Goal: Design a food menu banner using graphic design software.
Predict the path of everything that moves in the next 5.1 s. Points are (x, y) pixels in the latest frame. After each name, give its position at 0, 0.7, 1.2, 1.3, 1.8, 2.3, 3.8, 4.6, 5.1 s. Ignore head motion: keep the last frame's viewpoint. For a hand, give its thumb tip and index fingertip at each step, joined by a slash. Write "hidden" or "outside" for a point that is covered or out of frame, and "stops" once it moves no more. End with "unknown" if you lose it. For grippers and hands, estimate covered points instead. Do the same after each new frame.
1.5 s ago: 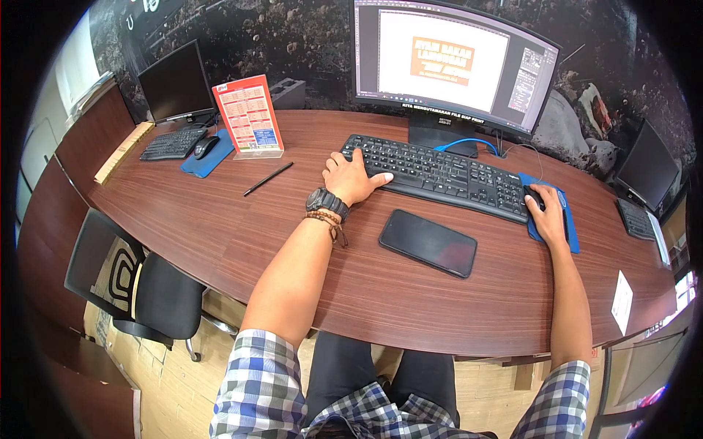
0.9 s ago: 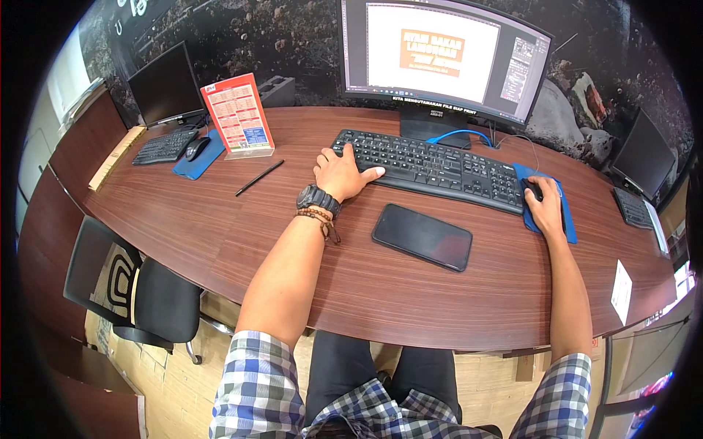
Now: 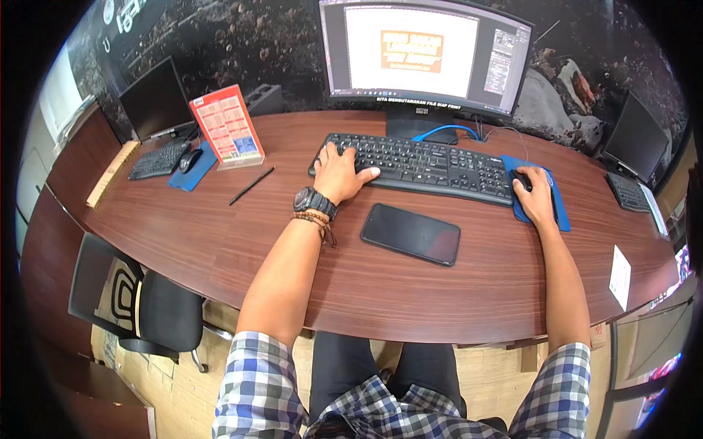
left hand: (376, 173)/(351, 152) (358, 161)/(321, 154) (360, 166)/(328, 166) (361, 166)/(329, 167) (360, 166)/(329, 168) (360, 165)/(329, 169) (359, 164)/(327, 167) (360, 164)/(327, 168) (373, 169)/(360, 157)

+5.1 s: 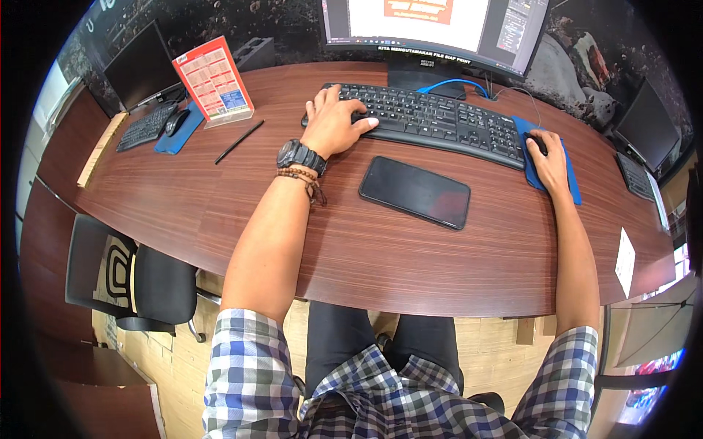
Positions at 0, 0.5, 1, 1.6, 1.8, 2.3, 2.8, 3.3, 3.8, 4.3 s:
left hand: (371, 122)/(356, 109) (364, 119)/(330, 96) (363, 121)/(325, 98) (374, 113)/(343, 95) (357, 110)/(318, 107) (359, 111)/(324, 121) (360, 112)/(325, 122) (358, 116)/(326, 119) (371, 122)/(354, 104) (360, 122)/(319, 109)

